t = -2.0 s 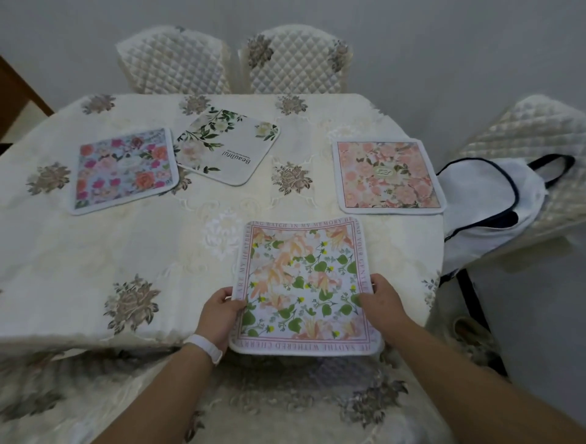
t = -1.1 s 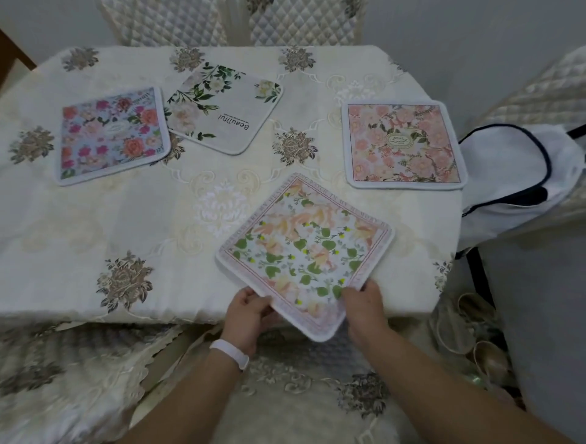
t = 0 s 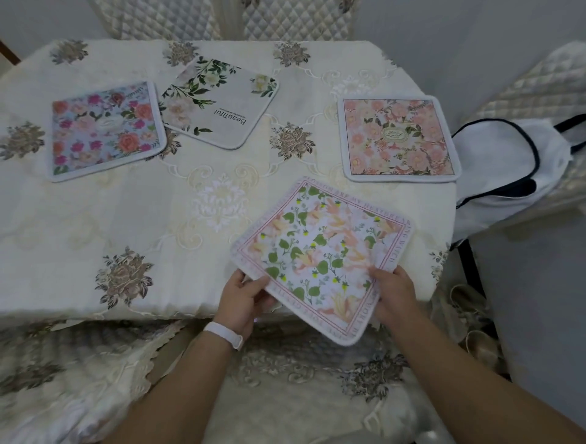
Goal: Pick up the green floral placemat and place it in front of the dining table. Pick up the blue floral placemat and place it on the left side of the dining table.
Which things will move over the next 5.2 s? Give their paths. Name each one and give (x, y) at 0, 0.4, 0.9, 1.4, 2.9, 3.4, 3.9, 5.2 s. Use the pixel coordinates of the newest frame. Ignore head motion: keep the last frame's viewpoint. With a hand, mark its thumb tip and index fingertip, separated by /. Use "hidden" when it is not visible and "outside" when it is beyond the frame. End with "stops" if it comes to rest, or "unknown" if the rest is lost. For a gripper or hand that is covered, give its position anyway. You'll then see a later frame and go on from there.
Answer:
green floral placemat: (323, 255) (302, 252) (293, 244) (290, 245) (260, 217) stops
left hand: (269, 280)/(265, 266) (254, 287)/(252, 257) (260, 287)/(242, 254) (245, 320)/(227, 272) outside outside outside outside
right hand: (368, 273)/(370, 258) (353, 280)/(362, 267) (348, 300)/(361, 270) (344, 308)/(351, 278) outside outside outside outside

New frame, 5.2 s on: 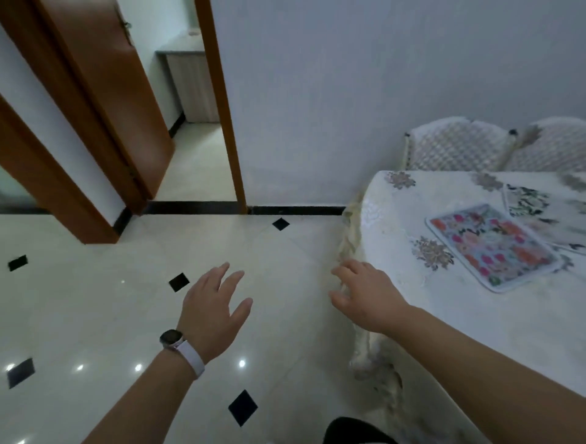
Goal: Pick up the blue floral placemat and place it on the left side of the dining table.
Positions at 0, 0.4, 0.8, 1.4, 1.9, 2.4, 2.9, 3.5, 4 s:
blue floral placemat: (492, 244) (492, 244) (492, 244) (492, 244) (487, 243) (479, 243) (483, 230) (488, 210) (474, 195)
left hand: (248, 300)/(239, 279) (311, 245)/(307, 228) (368, 210)/(367, 203) (433, 205)/(432, 203) (446, 210)/(452, 208) (452, 207)/(461, 206) (454, 197)/(468, 191) (451, 176)/(464, 171) (431, 164)/(441, 159)
right hand: (331, 289)/(333, 268) (384, 258)/(391, 247) (419, 239)/(427, 238) (497, 260)/(513, 273) (505, 256)/(518, 281) (485, 267)/(485, 272) (483, 248)/(488, 250) (486, 225)/(497, 225) (475, 217)/(484, 212)

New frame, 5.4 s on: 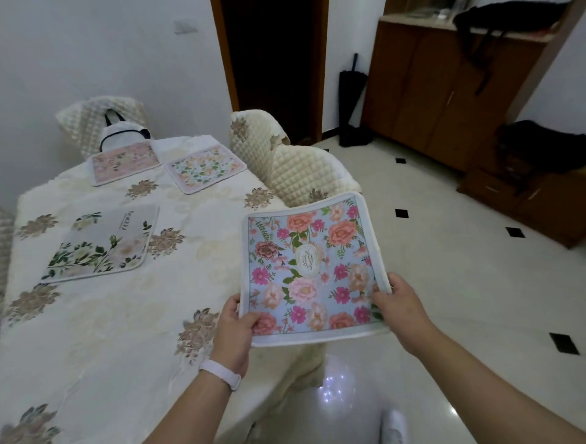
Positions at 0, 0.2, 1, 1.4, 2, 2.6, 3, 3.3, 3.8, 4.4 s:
blue floral placemat: (311, 270) (363, 243) (382, 174) (340, 137) (304, 115) (295, 100) (275, 115) (249, 125) (245, 146) (262, 153)
left hand: (261, 315)/(256, 300) (313, 287)/(308, 275) (344, 215)/(339, 205) (317, 176)/(312, 164) (288, 149)/(283, 141) (294, 134)/(288, 127) (280, 150)/(273, 143) (263, 162)/(255, 163) (265, 174)/(252, 179) (280, 181)/(264, 194)
right hand: (369, 292)/(366, 284) (415, 267)/(412, 260) (418, 191)/(416, 186) (374, 149)/(371, 144) (330, 124)/(327, 121) (305, 111)/(298, 106) (281, 124)/(274, 124) (258, 132)/(251, 127) (259, 155)/(245, 157) (240, 154)/(238, 161)

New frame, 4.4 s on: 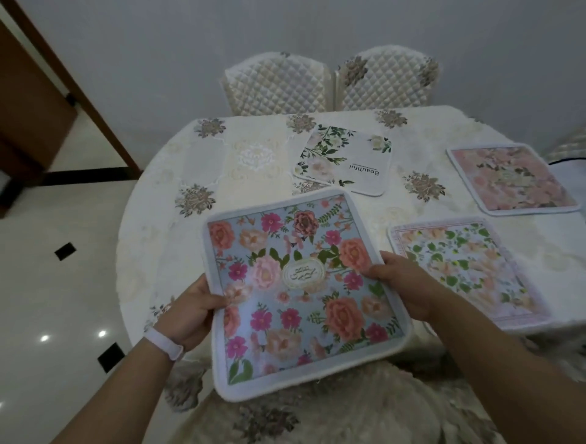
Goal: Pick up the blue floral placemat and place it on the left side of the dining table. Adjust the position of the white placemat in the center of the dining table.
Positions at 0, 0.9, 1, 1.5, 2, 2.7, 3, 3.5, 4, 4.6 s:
blue floral placemat: (300, 286) (284, 289) (287, 291) (288, 295) (285, 295) (283, 294) (285, 291) (280, 268) stops
left hand: (239, 297)/(241, 268) (238, 296)/(237, 272) (239, 292)/(240, 270) (242, 323)/(231, 291) (247, 362)/(234, 329) (253, 372)/(230, 339) (236, 369)/(221, 337) outside outside outside
right hand: (362, 272)/(354, 268) (343, 308)/(344, 299) (347, 312)/(350, 305) (348, 339)/(353, 334) (336, 340)/(345, 302) (341, 354)/(339, 314) (331, 322)/(334, 296) (105, 355)/(118, 322) outside outside/(6, 209)

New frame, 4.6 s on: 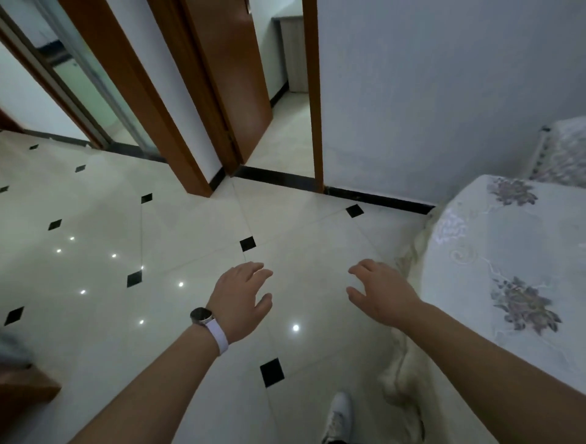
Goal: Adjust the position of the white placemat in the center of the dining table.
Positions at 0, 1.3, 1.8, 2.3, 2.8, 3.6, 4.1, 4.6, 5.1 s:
left hand: (268, 296)/(266, 279) (397, 120)/(407, 119) (469, 130)/(480, 130) (580, 161)/outside outside outside outside outside (565, 187)/(583, 185)
right hand: (348, 286)/(349, 267) (433, 132)/(451, 129) (518, 169)/(539, 174) outside outside outside outside outside (580, 260)/outside

